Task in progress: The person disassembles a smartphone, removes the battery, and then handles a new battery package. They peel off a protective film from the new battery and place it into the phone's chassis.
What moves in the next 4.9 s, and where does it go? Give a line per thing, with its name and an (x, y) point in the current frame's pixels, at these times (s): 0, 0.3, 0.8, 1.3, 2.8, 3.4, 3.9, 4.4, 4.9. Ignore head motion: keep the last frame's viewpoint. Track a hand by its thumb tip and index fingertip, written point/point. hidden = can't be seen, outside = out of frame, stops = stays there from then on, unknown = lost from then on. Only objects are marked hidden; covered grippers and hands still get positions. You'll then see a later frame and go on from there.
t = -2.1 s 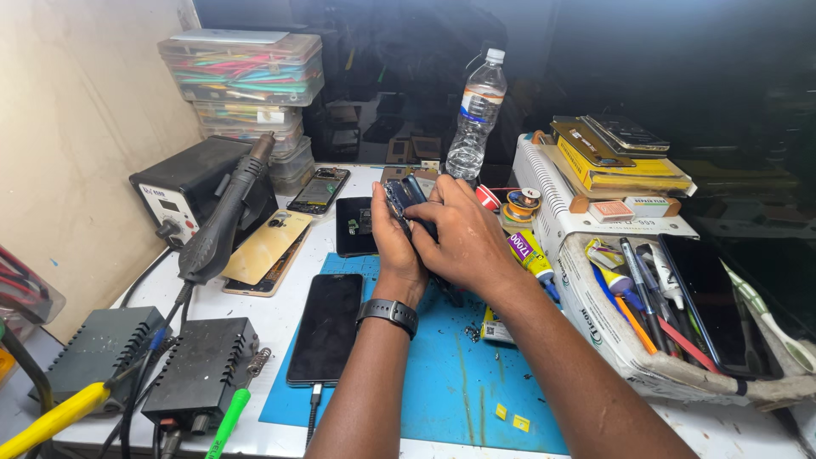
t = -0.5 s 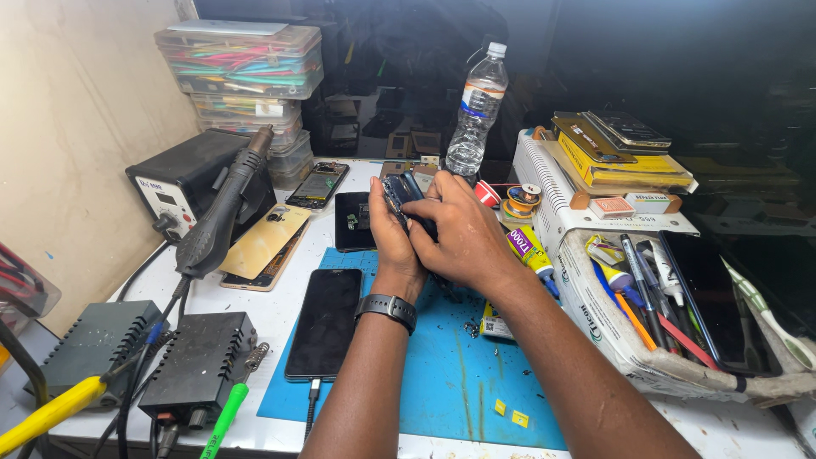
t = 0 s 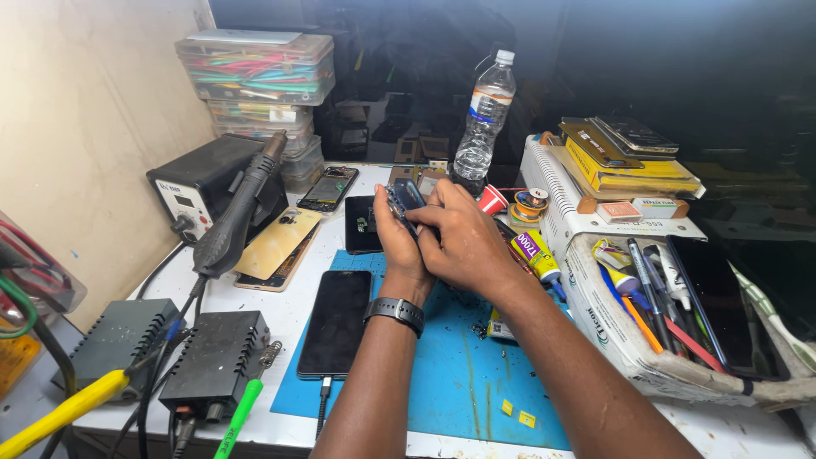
dark blue smartphone: (411, 212) (415, 225) (424, 244) (426, 245) (438, 231) (455, 243) (466, 249) (458, 263) (458, 284)
small black camera lens cover: hidden hidden hidden hidden hidden (479, 200) (469, 191) (467, 198) (460, 236)
left hand: (375, 190)/(422, 184) (377, 196)/(422, 190) (361, 196)/(420, 201) (354, 199)/(416, 204) (392, 192)/(428, 191) (419, 195)/(453, 205) (431, 196)/(465, 211) (437, 203)/(460, 216) (455, 219)/(468, 229)
right hand: (425, 232)/(411, 217) (431, 231)/(410, 212) (463, 189)/(453, 194) (433, 239)/(463, 252) (460, 215)/(467, 233) (492, 193)/(481, 179) (484, 186)/(477, 183) (480, 193)/(476, 192) (473, 230)/(473, 225)

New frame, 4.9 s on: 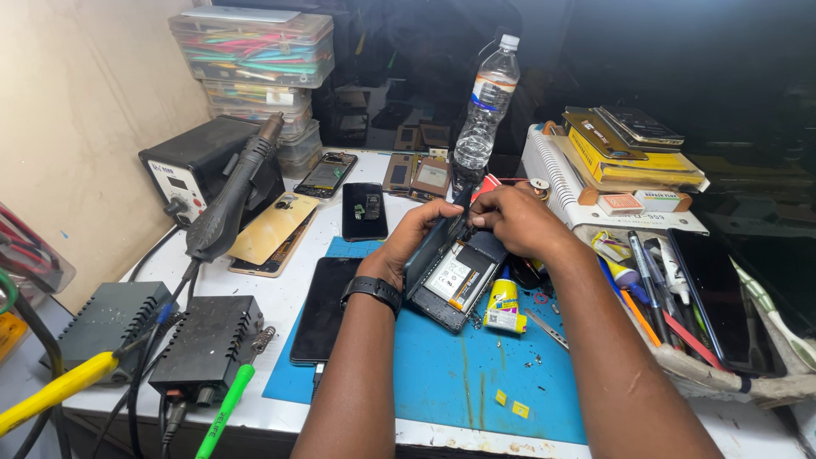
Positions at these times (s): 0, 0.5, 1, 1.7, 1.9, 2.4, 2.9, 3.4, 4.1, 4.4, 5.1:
dark blue smartphone: (456, 275) (456, 277) (455, 275) (457, 256) (459, 257) (464, 263) (466, 258) (467, 259) (467, 248) stops
small black camera lens cover: (460, 227) (459, 230) (453, 225) (453, 207) (458, 201) hidden hidden hidden (479, 191) (477, 192) hidden
left hand: (455, 209)/(469, 220) (456, 209)/(470, 223) (449, 204)/(464, 223) (437, 189)/(458, 203) (442, 188)/(463, 203) (461, 195)/(483, 218) (460, 195)/(481, 207) (462, 198)/(484, 214) (459, 201)/(478, 212) (462, 200)/(476, 211) (460, 205)/(478, 190)
right hand: (474, 221)/(473, 216) (470, 226)/(468, 223) (487, 227)/(460, 220) (467, 205)/(456, 202) (470, 198)/(463, 191) (471, 205)/(465, 210) (470, 197)/(468, 196) (467, 205)/(468, 203) (462, 201)/(464, 185) (465, 204)/(466, 187) (466, 190)/(463, 184)

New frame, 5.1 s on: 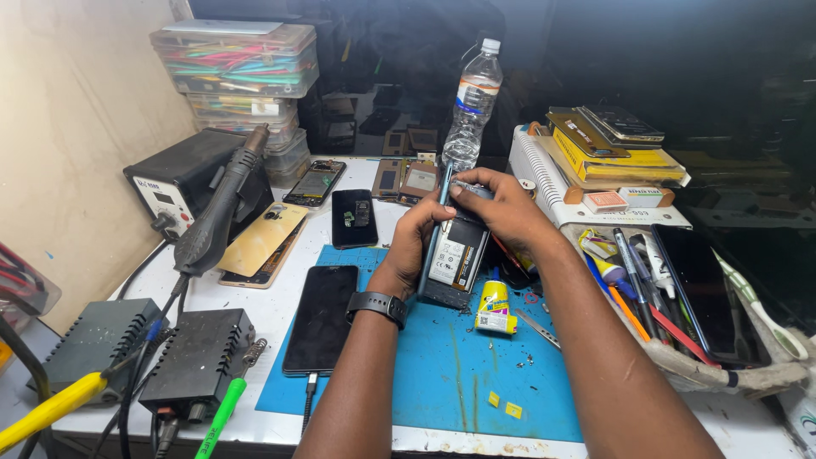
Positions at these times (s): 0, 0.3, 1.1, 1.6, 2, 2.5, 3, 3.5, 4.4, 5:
dark blue smartphone: (455, 247) (457, 249) (455, 249) (452, 247) (435, 234) (423, 228) (402, 224) (369, 221) stops
left hand: (445, 208)/(464, 193) (450, 207)/(469, 194) (446, 206)/(467, 211) (440, 202)/(463, 213) (407, 185)/(431, 190) (422, 189)/(419, 193) (399, 182)/(395, 188) (348, 184)/(350, 193) (350, 179)/(362, 180) (340, 182)/(361, 179)
right hand: (452, 193)/(450, 187) (457, 189)/(452, 183) (454, 208)/(455, 187) (445, 202)/(453, 169) (454, 186)/(461, 192) (445, 201)/(434, 217) (437, 197)/(423, 197) (433, 216)/(430, 209) (425, 212)/(433, 221) (414, 208)/(415, 216)

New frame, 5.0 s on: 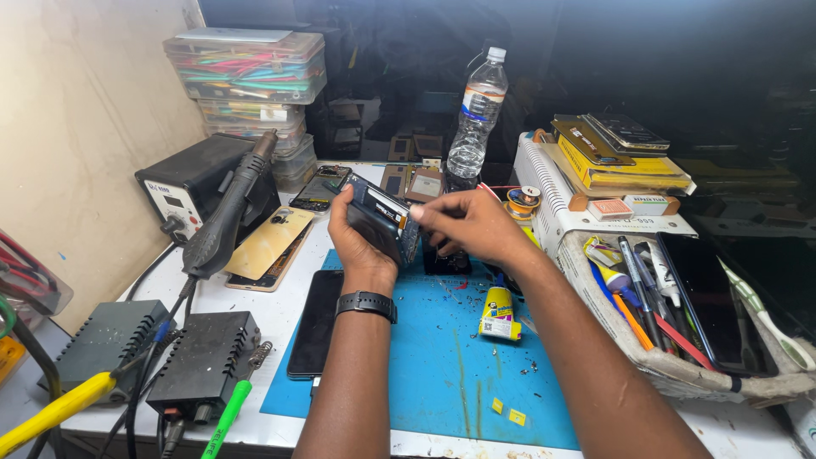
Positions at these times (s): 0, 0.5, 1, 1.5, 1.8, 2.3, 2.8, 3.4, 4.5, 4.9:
left hand: (348, 186)/(368, 183) (364, 181)/(373, 188) (351, 183)/(371, 195) (353, 185)/(372, 205) (351, 180)/(373, 196) (350, 189)/(373, 181) (344, 200)/(388, 184) (344, 195)/(394, 185) (358, 204)/(380, 190) (357, 202)/(384, 189)
right hand: (420, 213)/(421, 220) (425, 209)/(412, 219) (412, 229)/(402, 224) (407, 236)/(400, 231) (405, 236)/(393, 225) (427, 222)/(426, 203) (394, 254)/(411, 205) (400, 258)/(406, 218) (423, 216)/(432, 245) (425, 218)/(445, 246)

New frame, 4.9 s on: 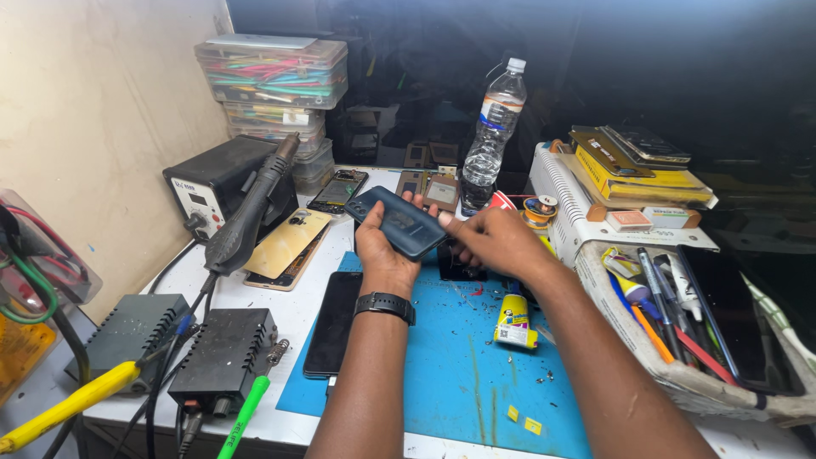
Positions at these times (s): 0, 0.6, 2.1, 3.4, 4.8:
dark blue smartphone: (398, 222) (409, 230) (443, 226) (433, 281) (445, 277)
left hand: (376, 205)/(403, 193) (389, 194)/(413, 202) (455, 210)/(449, 191) (446, 223)/(447, 213) (470, 265)/(456, 245)
right hand: (444, 223)/(463, 251) (450, 262)/(433, 228) (491, 207)/(486, 193) (455, 236)/(454, 213) (481, 225)/(478, 220)

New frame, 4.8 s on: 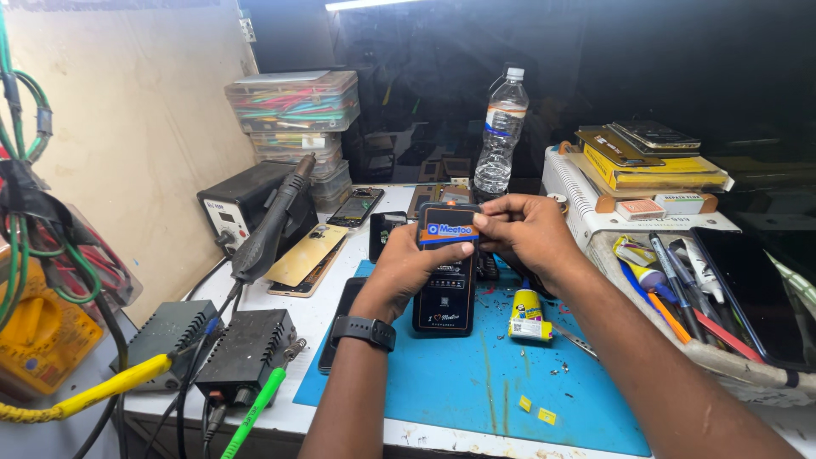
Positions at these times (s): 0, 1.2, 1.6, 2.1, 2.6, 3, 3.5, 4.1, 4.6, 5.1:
dark blue smartphone: (447, 269) (394, 225) (389, 225) (387, 229) (388, 230) (418, 242) (418, 243) (413, 205) (451, 272) (442, 264)
left hand: (468, 254)/(458, 239) (424, 214)/(414, 205) (419, 210)/(412, 206) (383, 196)/(388, 193) (384, 198)/(383, 193) (427, 207)/(428, 201) (435, 215)/(431, 204) (378, 197)/(373, 189) (448, 218)/(450, 211) (447, 209)/(447, 207)
right hand: (478, 217)/(478, 214) (453, 246)/(448, 248) (451, 236)/(442, 238) (431, 254)/(426, 255) (429, 258)/(429, 250) (439, 244)/(434, 234) (439, 248)/(434, 237) (461, 217)/(465, 197) (469, 211)/(465, 202) (466, 208)/(461, 205)

